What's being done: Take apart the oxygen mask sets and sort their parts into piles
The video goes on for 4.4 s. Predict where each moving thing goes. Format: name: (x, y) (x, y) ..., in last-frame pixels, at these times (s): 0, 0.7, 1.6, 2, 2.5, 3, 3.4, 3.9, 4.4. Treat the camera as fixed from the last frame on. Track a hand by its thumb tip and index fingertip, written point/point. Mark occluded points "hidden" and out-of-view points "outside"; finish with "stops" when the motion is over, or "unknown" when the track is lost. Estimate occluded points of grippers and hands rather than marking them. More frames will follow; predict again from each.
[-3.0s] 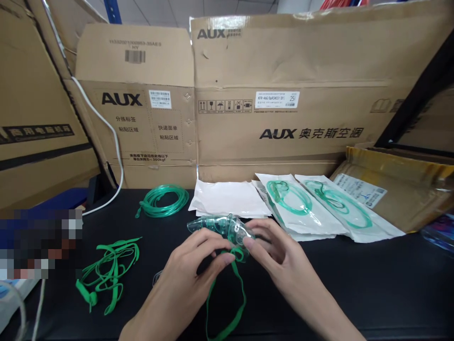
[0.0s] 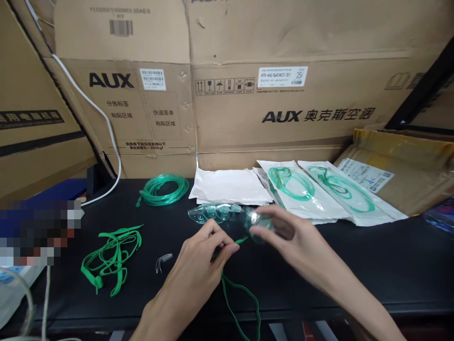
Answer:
clear green oxygen mask: (257, 225) (278, 217) (246, 253) (240, 246) (233, 238) (235, 225) (234, 232) (237, 236) (232, 233)
green elastic strap: (238, 292) (245, 283) (141, 231) stops
metal nose clip: hidden (272, 210) hidden hidden hidden (221, 225) (226, 232) (235, 237) (231, 225)
left hand: (232, 243)/(233, 253) (234, 288)/(240, 289) (244, 229)/(248, 225) (272, 219)/(273, 215) (212, 228)/(219, 226) (221, 221)/(232, 222) (224, 233)/(235, 224) (227, 239)/(242, 231) (229, 230)/(232, 229)
right hand: (254, 225)/(256, 217) (271, 219)/(272, 210) outside/(144, 264) (154, 298)/(159, 256) (229, 243)/(225, 230) (233, 233)/(227, 211) (236, 233)/(228, 216) (236, 236)/(229, 217) (234, 227)/(229, 215)

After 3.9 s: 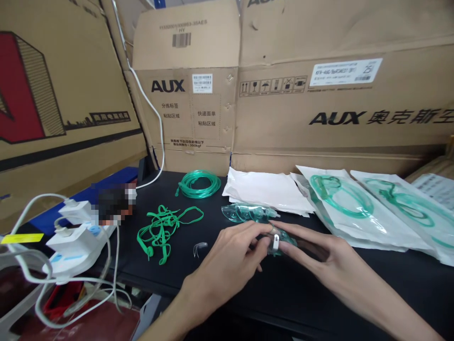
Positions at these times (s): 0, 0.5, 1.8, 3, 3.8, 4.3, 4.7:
clear green oxygen mask: (281, 241) (274, 236) (284, 249) (283, 251) (288, 267) (296, 271) (282, 210)
metal nose clip: (276, 242) (272, 228) (275, 236) (271, 246) (213, 250) (202, 245) hidden
left hand: (268, 241)/(284, 236) (270, 233)/(274, 232) (271, 240)/(276, 232) (268, 255)/(279, 233) (212, 260)/(220, 244) (205, 250)/(209, 235) (254, 213)/(259, 204)
right hand: (277, 241)/(267, 220) (275, 231)/(266, 218) (280, 236)/(264, 235) (281, 261)/(271, 238) (287, 273)/(279, 259) (296, 279)/(288, 255) (291, 215)/(287, 203)

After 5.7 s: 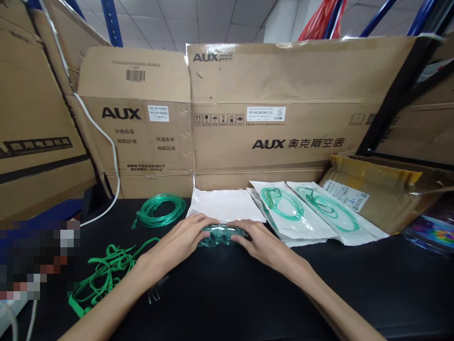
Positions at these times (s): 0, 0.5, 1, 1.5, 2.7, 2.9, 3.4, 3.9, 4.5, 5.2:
white and clear pouch: (287, 208) (287, 208) (291, 210) (292, 208) (257, 191) (248, 210) (226, 192) (232, 205) (226, 206) (226, 206)
coiled green tubing: (282, 203) (282, 203) (286, 204) (289, 199) (261, 187) (253, 205) (366, 211) (308, 260) (241, 293) (237, 299)
clear green oxygen mask: (271, 197) (271, 197) (275, 199) (278, 191) (253, 177) (242, 196) (330, 200) (282, 248) (221, 284) (223, 302)
green elastic strap: hidden hidden (278, 201) (283, 194) (255, 184) (250, 210) (335, 208) (305, 291) (238, 329) (238, 329)
left hand: (209, 232)/(221, 224) (229, 227)/(232, 219) (273, 193)/(269, 195) (274, 186)/(271, 188) (235, 164)/(232, 162) (223, 163)/(218, 172) (197, 184)/(193, 182) (226, 213)/(225, 207) (250, 227)/(246, 230) (239, 273)/(221, 300)
right hand: (233, 236)/(225, 225) (273, 232)/(265, 223) (317, 249)/(307, 242) (329, 243)/(318, 238) (274, 204)/(264, 207) (278, 206)/(273, 216) (401, 224)/(385, 228) (326, 261)/(318, 274) (268, 266)/(267, 270) (242, 301)/(246, 306)

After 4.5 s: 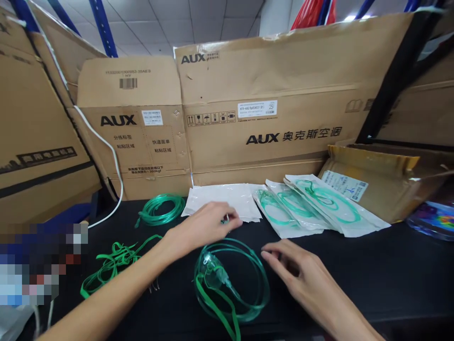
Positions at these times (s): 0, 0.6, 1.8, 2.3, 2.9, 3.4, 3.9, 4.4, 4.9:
coiled green tubing: (233, 280) (229, 286) hidden (245, 296) (234, 203) (157, 202) (159, 207) stops
clear green oxygen mask: (214, 273) (216, 289) hidden (190, 278) (190, 278) (190, 278) (185, 278) (225, 240) (227, 247)
green elastic strap: (221, 308) (221, 308) (204, 324) (196, 272) (196, 272) (196, 272) (202, 309) (206, 275) (217, 273)
left hand: (240, 220)/(238, 223) (229, 262)/(213, 287) (233, 253)/(244, 249) (260, 269)/(262, 259) (218, 178)/(217, 184) (149, 190)/(147, 189) (168, 230)/(171, 220) (205, 242)/(205, 244) (222, 263)/(225, 268)
right hand: (258, 255)/(258, 259) (235, 288)/(238, 293) unknown

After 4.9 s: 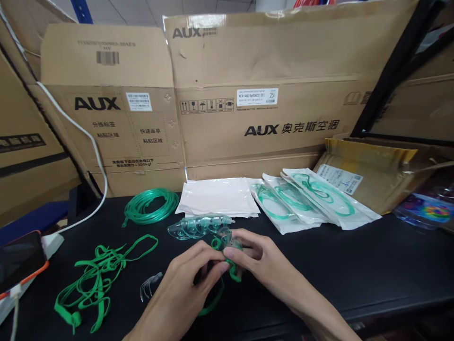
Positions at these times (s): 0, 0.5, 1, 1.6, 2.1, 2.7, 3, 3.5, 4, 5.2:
clear green oxygen mask: (228, 246) (241, 248) (248, 245) (256, 242) (244, 259) (245, 255) (242, 256) (242, 246) (236, 256) (223, 260)
green elastic strap: (219, 275) (221, 260) (224, 248) (229, 250) (223, 257) (228, 286) (225, 285) (135, 258) (105, 259) (105, 259)
metal nose clip: hidden hidden hidden hidden (236, 246) hidden hidden hidden (226, 253) (218, 251)
left hand: (224, 265)/(228, 270) (222, 265)/(225, 249) (213, 254)/(219, 255) (213, 258)/(221, 260) (214, 258)/(223, 264) (224, 267)/(238, 261) (217, 264)/(231, 270) (103, 240)/(112, 233) (103, 253)/(113, 234) (216, 250)/(220, 247)
right hand: (221, 251)/(220, 242) (230, 246)/(232, 240) (239, 240)/(241, 232) (243, 239)/(245, 229) (228, 258)/(229, 240) (232, 254)/(234, 256) (232, 249)/(237, 259) (233, 239)/(234, 241) (221, 263)/(222, 245) (221, 254)/(215, 230)

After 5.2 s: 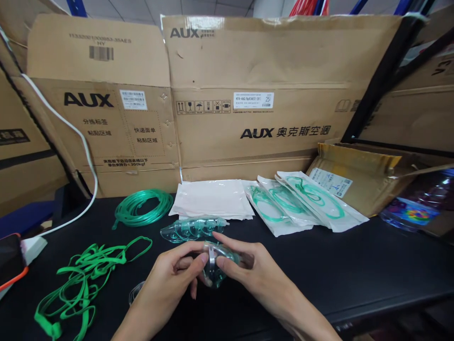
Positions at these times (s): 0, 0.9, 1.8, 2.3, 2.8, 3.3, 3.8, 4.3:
clear green oxygen mask: (216, 263) (216, 261) (230, 273) (227, 267) (233, 271) (239, 275) (245, 266) (226, 219)
metal nose clip: (211, 255) (215, 246) (218, 267) (215, 266) (178, 243) (144, 286) (141, 289) hidden
left hand: (210, 254)/(214, 250) (208, 250)/(213, 257) (216, 273)/(224, 255) (214, 273)/(221, 254) (184, 254)/(188, 240) (149, 298)/(154, 277) (142, 302)/(152, 270) (206, 225)/(214, 215)
right hand: (214, 258)/(209, 233) (215, 248)/(203, 234) (219, 254)/(219, 256) (226, 278)/(224, 259) unknown

